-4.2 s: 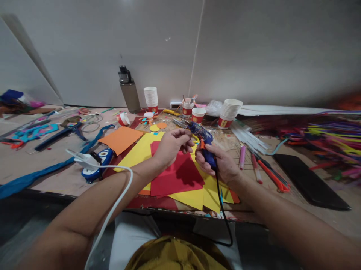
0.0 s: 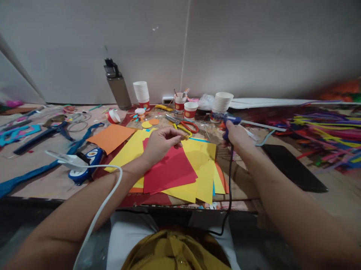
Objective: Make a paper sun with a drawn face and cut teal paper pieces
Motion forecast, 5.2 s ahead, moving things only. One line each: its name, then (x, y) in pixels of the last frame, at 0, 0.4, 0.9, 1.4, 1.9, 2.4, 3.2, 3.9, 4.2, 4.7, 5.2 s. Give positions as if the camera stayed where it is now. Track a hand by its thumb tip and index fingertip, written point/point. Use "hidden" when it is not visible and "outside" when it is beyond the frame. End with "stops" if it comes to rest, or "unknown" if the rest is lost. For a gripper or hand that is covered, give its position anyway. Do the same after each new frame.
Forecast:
blue hot glue gun: (228, 121) (221, 126) (221, 127) (219, 130) stops
small yellowish glue scrap: hidden hidden hidden (180, 133) (184, 137) (185, 138) (185, 139) (185, 187) hidden hidden hidden
left hand: (185, 136)/(185, 136) (186, 139)/(184, 139) (185, 140)/(184, 139) (180, 131)/(176, 132) (184, 136)/(180, 137) (185, 139)/(182, 139) (186, 139)/(184, 139) (176, 132)/(178, 132) (177, 133)/(178, 133) (171, 146)/(170, 148) (169, 142)/(168, 145)
right hand: (226, 122)/(223, 128) (215, 124)/(215, 127) (216, 127)/(220, 135) (190, 133)/(189, 132) (183, 140)/(185, 139) (183, 141)/(186, 140) (184, 140)/(187, 142) (185, 183)/(183, 188) (182, 228)/(186, 216) (181, 194)/(173, 178) (180, 178)/(175, 181)

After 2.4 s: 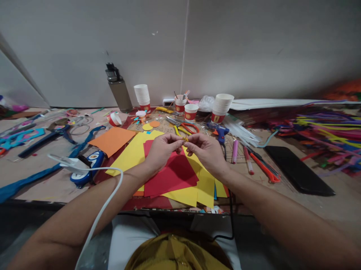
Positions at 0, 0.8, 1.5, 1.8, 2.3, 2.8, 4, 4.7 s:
red paper sheet: (170, 171) (170, 171) (170, 171) (170, 171) (170, 171) (163, 167) (162, 161) (162, 166)
small yellowish glue scrap: (186, 140) (185, 141) (185, 190) hidden hidden hidden hidden hidden
left hand: (185, 141)/(183, 141) (186, 142)/(185, 141) (176, 135)/(178, 134) (177, 135)/(178, 135) (171, 148)/(171, 151) (170, 145)/(169, 147) stops
right hand: (183, 144)/(186, 142) (185, 143)/(187, 144) (185, 187)/(183, 192) (183, 233)/(187, 221) (182, 197)/(173, 181) (181, 181)/(176, 184) (181, 166)/(177, 165) (182, 186)/(176, 183)

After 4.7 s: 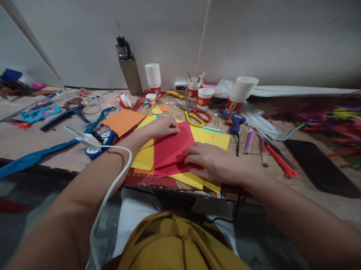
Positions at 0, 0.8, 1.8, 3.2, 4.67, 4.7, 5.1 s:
right hand: (190, 170)/(184, 167) (189, 167)/(190, 169) (194, 155)/(181, 147) (198, 172)/(188, 163) (204, 167)/(196, 166) (204, 167)/(196, 166) (203, 167)/(198, 167)

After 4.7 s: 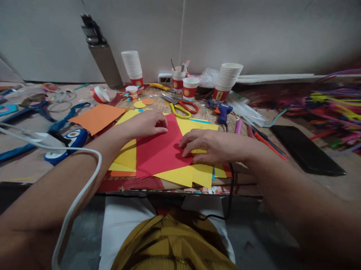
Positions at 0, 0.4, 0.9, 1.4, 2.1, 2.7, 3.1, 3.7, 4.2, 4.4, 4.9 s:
red paper sheet: (161, 148) (161, 148) (161, 148) (161, 148) (159, 147) (159, 147) (165, 125) (182, 114) (188, 103) (187, 98) (184, 101)
left hand: (167, 130)/(166, 129) (167, 130)/(166, 129) (167, 130)/(166, 129) (168, 127)/(166, 128) (167, 128)/(166, 128) (167, 125)/(166, 127) (162, 101)/(163, 116) (173, 119)/(176, 119) (166, 116)/(166, 111) (156, 96)/(155, 92) (143, 76)/(151, 86)
right hand: (192, 161)/(183, 160) (191, 161)/(186, 162) (192, 157)/(184, 161) (191, 157)/(187, 162) (186, 156)/(186, 160) (182, 160)/(183, 163) (189, 130)/(190, 137) (194, 119)/(193, 115) (212, 103)/(208, 100) (216, 100)/(211, 100) (207, 105)/(207, 102)

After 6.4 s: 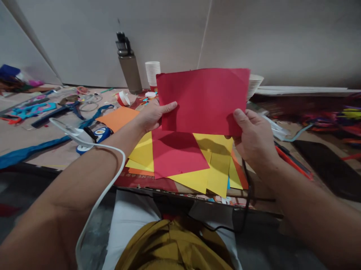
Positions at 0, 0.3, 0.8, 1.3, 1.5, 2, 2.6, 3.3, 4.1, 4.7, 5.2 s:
red paper sheet: (203, 102) (174, 70) (164, 85) (164, 88) (173, 82) (182, 82) (197, 102) (178, 89) (184, 130) (167, 138) (167, 138)
red paper sheet: hidden hidden hidden hidden hidden hidden hidden (219, 108) (302, 89) (201, 125) (201, 125)
left hand: (178, 101)/(176, 93) (158, 83)/(157, 79) (155, 90)/(154, 82) (156, 91)/(156, 83) (159, 91)/(158, 83) (165, 92)/(162, 83) (175, 104)/(174, 97) (163, 96)/(163, 90) (167, 117)/(161, 120) (169, 126)/(178, 125) (160, 138)/(171, 128)
right hand: (233, 110)/(229, 116) (195, 153)/(190, 133) (186, 169)/(179, 158) (187, 172)/(181, 161) (186, 170)/(180, 161) (195, 143)/(193, 134) (251, 103)/(219, 107) (240, 111)/(239, 110) (251, 105)/(251, 100) (241, 122)/(226, 125) (240, 122)/(225, 124)

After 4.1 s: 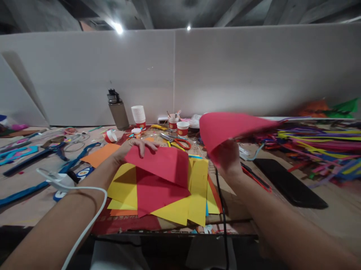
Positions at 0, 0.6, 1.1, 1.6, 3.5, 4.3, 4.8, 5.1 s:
red paper sheet: (161, 163) (149, 171) stops
red paper sheet: (231, 129) (176, 156) (177, 156) (177, 152) (175, 158) (177, 152) (174, 148) (172, 145)
left hand: (146, 154)/(141, 156) (150, 159)/(158, 157) (142, 172)/(153, 160) (154, 150)/(156, 150) (155, 152)/(157, 150) (152, 141)/(150, 142) (158, 146)/(154, 157) (157, 145)/(152, 157)
right hand: (207, 139)/(207, 135) (205, 151)/(195, 154) (205, 151)/(194, 154) (205, 150)/(194, 153) (192, 151)/(201, 134) unknown

